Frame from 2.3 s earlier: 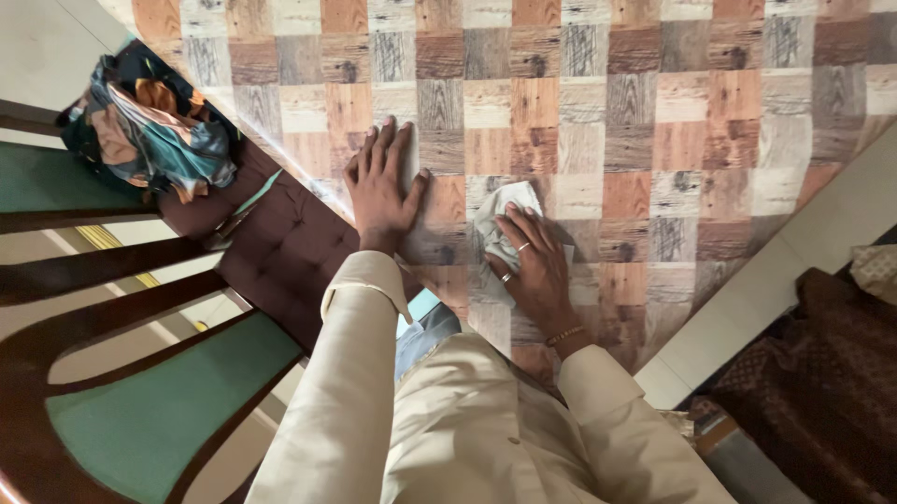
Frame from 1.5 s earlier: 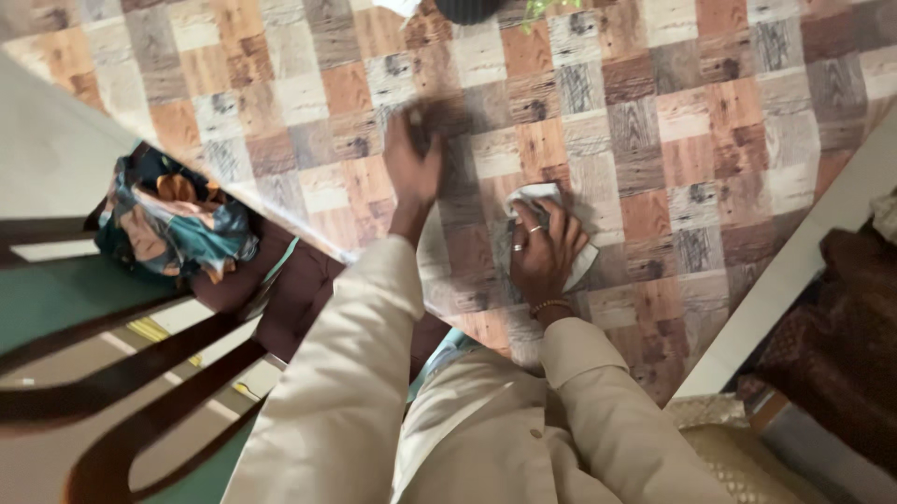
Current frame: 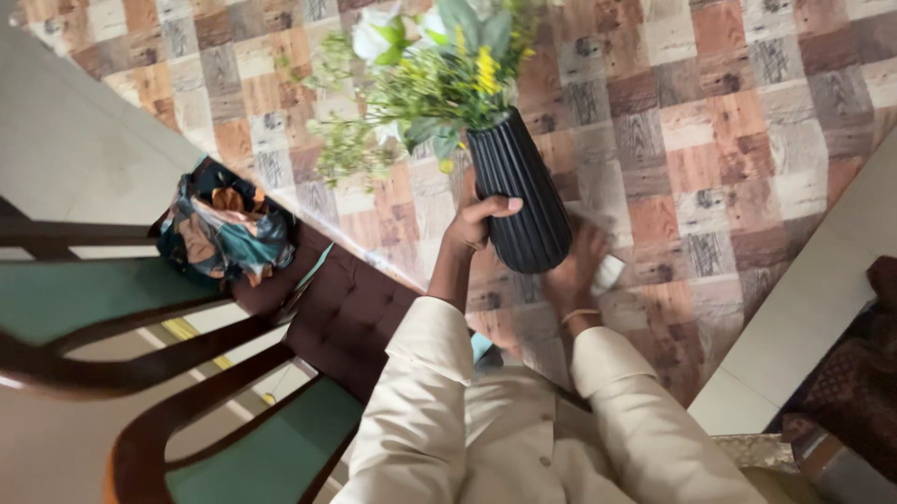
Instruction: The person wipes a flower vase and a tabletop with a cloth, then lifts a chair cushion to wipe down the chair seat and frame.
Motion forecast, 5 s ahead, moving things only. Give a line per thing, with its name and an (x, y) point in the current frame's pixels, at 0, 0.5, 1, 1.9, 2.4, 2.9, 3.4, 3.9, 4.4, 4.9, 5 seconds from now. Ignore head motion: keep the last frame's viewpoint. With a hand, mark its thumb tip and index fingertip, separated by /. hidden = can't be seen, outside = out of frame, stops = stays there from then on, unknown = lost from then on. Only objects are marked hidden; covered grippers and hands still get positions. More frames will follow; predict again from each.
white cloth: (603, 270) (556, 269) (570, 266) (581, 269) (600, 273) (609, 286) (584, 288) (602, 308) (596, 291) (585, 300) (588, 296)
black ribbed vase with flowers: (513, 175) (537, 231) (548, 240) (563, 230) (581, 254) (582, 263) (576, 252) (584, 261) (585, 261) (579, 260) (576, 255)
left hand: (506, 207)/(503, 160) (535, 254)/(551, 237) (550, 227)/(550, 214) (558, 219)/(558, 215) (567, 233)/(582, 222) (565, 235)/(575, 221) (567, 236)/(584, 231) (560, 239)/(574, 242) (577, 244)/(595, 234) (573, 241)/(594, 235) (564, 240)/(586, 230)
right hand: (541, 242)/(565, 213) (585, 224)/(576, 202) (600, 231)/(587, 201) (612, 246)/(606, 213) (644, 235)/(631, 213) (643, 251)/(614, 258) (616, 270)/(628, 233) (637, 284)/(617, 273) (626, 272)/(637, 239) (611, 285)/(626, 248) (620, 276)/(627, 239)

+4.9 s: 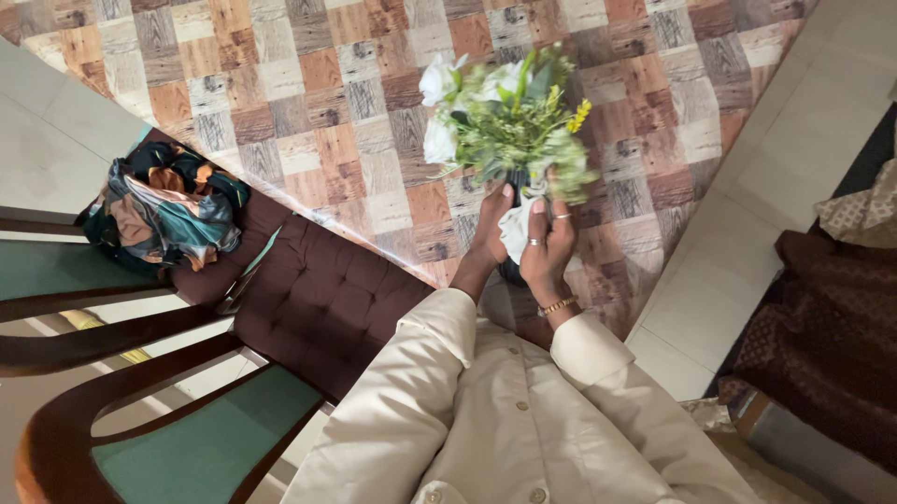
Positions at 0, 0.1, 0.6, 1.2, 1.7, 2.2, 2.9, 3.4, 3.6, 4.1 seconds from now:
white cloth: (520, 224) (523, 220) (510, 207) (503, 191) (505, 198) (513, 200) (517, 213) stops
black ribbed vase with flowers: (517, 203) (514, 199) (499, 199) (492, 198) (495, 205) (500, 209) stops
left hand: (510, 183)/(530, 182) (501, 182)/(523, 177) (493, 197)/(487, 172) (479, 169)/(477, 159) (493, 172)/(498, 163) (488, 165)/(478, 165) (479, 172)/(495, 171) (481, 170)/(498, 166) (484, 168)/(485, 163) (506, 178)/(496, 161)
right hand: (541, 204)/(553, 173) (548, 194)/(554, 165) (515, 204)/(529, 166) (513, 189)/(511, 162) (519, 189)/(528, 162) (540, 179)/(521, 172) (540, 195)/(520, 196) (544, 199)/(526, 195) (536, 215)/(537, 188) (521, 222)/(540, 189)

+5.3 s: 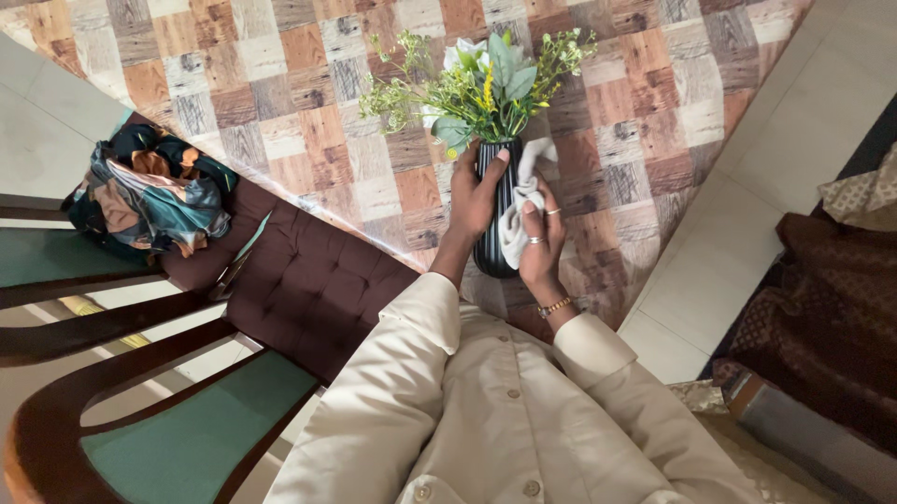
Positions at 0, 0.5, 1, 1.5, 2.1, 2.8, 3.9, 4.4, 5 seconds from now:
white cloth: (519, 207) (515, 199) (535, 209) (520, 201) (514, 183) (484, 196) (493, 205) (502, 211) (506, 210)
left hand: (503, 154)/(476, 136) (511, 163)/(497, 140) (515, 163)/(495, 140) (484, 161)/(487, 144) (503, 161)/(498, 145) (458, 160)/(475, 146) (476, 161)/(477, 146) (454, 156)/(479, 143) (447, 174)/(460, 157)
right hand: (529, 205)/(532, 176) (520, 200)/(535, 158) (553, 195)/(538, 193) (544, 203)/(522, 190) (523, 186)/(529, 146) (490, 215)/(499, 178) (498, 220)/(493, 193) (510, 225)/(505, 199) (526, 182)/(518, 174)

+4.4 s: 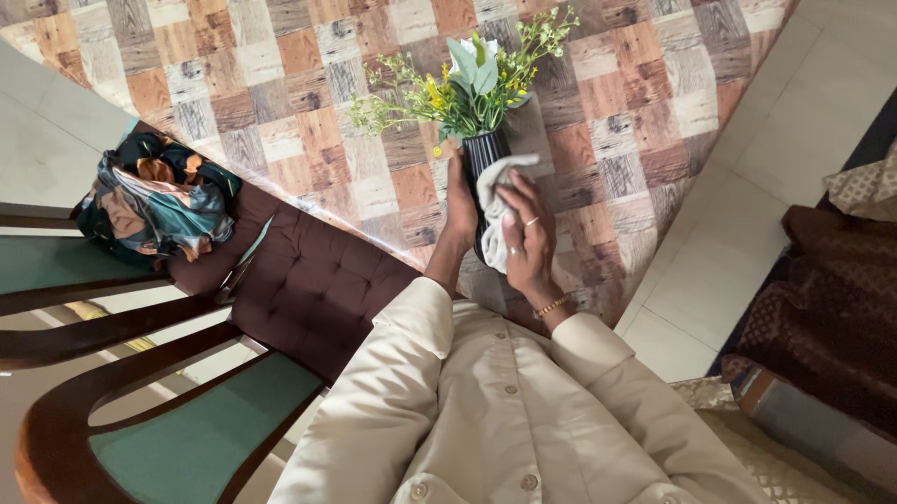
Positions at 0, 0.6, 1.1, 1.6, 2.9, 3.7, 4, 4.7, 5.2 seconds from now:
white cloth: (496, 204) (501, 205) (511, 204) (506, 197) (489, 216) (502, 210) (523, 223) stops
black ribbed vase with flowers: (486, 186) (482, 194) (490, 205) (494, 202) (483, 187) (489, 197) (498, 201) stops
left hand: (450, 154)/(475, 140) (444, 172)/(456, 156) (456, 172)/(461, 157) (482, 164)/(484, 154) (459, 166)/(458, 153) (478, 168)/(468, 149) (486, 171)/(475, 153) (504, 176)/(476, 148) (500, 175)/(489, 150)
right hand: (504, 218)/(499, 193) (519, 176)/(512, 168) (524, 184)/(510, 186) (510, 195)/(527, 157) (501, 227)/(500, 196) (511, 219)/(510, 189) (535, 221)/(530, 197) (539, 206)/(528, 189) (538, 204)/(536, 180)

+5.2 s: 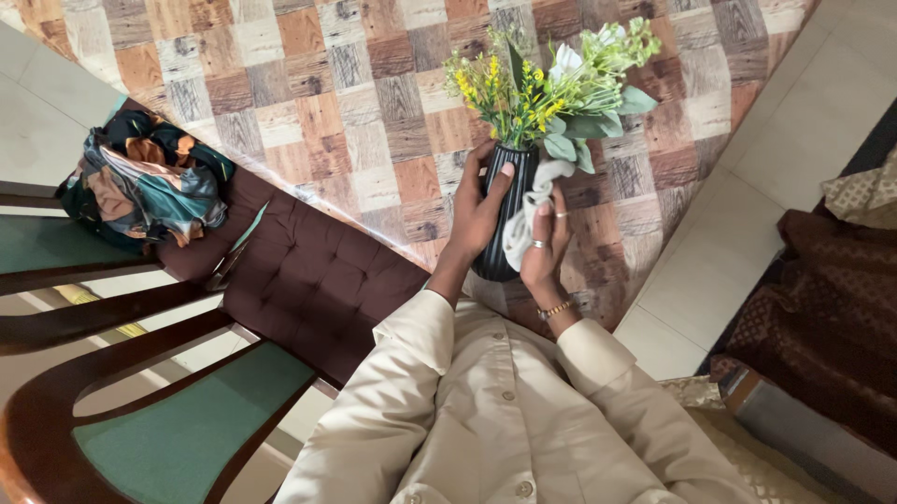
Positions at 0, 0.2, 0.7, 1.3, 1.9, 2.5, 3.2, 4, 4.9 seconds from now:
white cloth: (524, 217) (507, 191) (498, 228) (515, 211) (535, 227) (533, 241) (504, 217) (476, 158) (513, 181)
black ribbed vase with flowers: (507, 197) (499, 195) (490, 190) (498, 190) (510, 193) (503, 200) (495, 197) stops
left hand: (507, 171)/(497, 144) (494, 166)/(493, 140) (476, 162)/(466, 140) (506, 172)/(481, 137) (518, 178)/(497, 133) (500, 181)/(482, 141) (500, 161)/(494, 130) (448, 188)/(468, 145) (463, 190)/(476, 134)
right hand: (546, 202)/(544, 177) (513, 194)/(526, 156) (508, 246)/(505, 216) (535, 200)/(533, 181) (560, 210)/(549, 210) (555, 210)/(538, 227) (516, 227)/(520, 190) (494, 196)/(473, 157) (524, 206)/(529, 168)

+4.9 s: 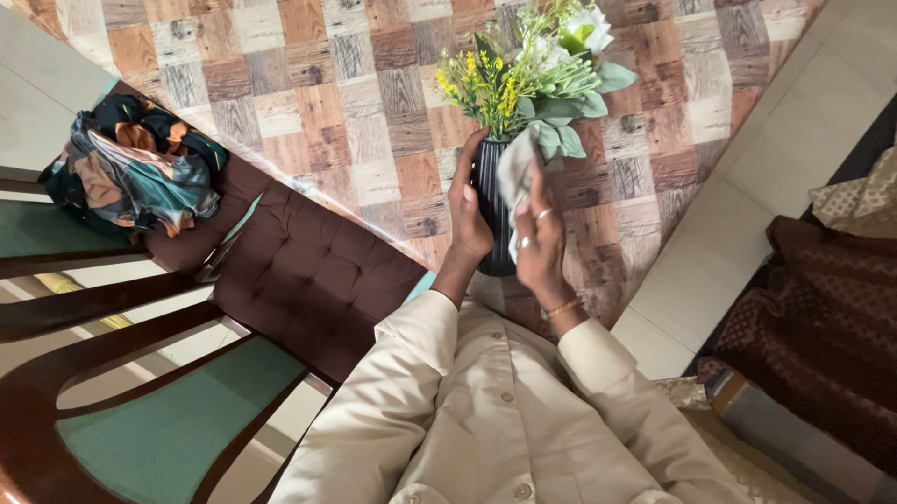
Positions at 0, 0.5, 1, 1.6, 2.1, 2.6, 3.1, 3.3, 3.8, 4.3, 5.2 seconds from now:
white cloth: (516, 179) (534, 238) (493, 184) (528, 228) (501, 188) (534, 216) (500, 209) (503, 207) (492, 197) (521, 222) (499, 181)
black ribbed vase with flowers: (495, 193) (505, 198) (482, 195) (497, 200) (489, 199) (498, 198) (489, 196) (490, 200) (481, 206) (487, 208) (490, 201)
left hand: (467, 186)/(481, 130) (502, 173)/(493, 136) (467, 167)/(454, 139) (487, 169)/(475, 135) (470, 169)/(467, 139) (478, 168)/(473, 139) (477, 166)/(469, 136) (487, 167)/(475, 139) (479, 172)/(472, 146) (490, 194)/(464, 150) (481, 173)/(474, 139)
right hand: (526, 204)/(532, 167) (548, 213)/(541, 202) (510, 204)/(509, 171) (541, 232)/(547, 203) (516, 177)/(503, 155) (550, 201)/(530, 208) (516, 218)/(512, 192) (513, 214)/(510, 185) (502, 208)/(504, 177) (534, 201)/(521, 187) (501, 195)/(508, 161)

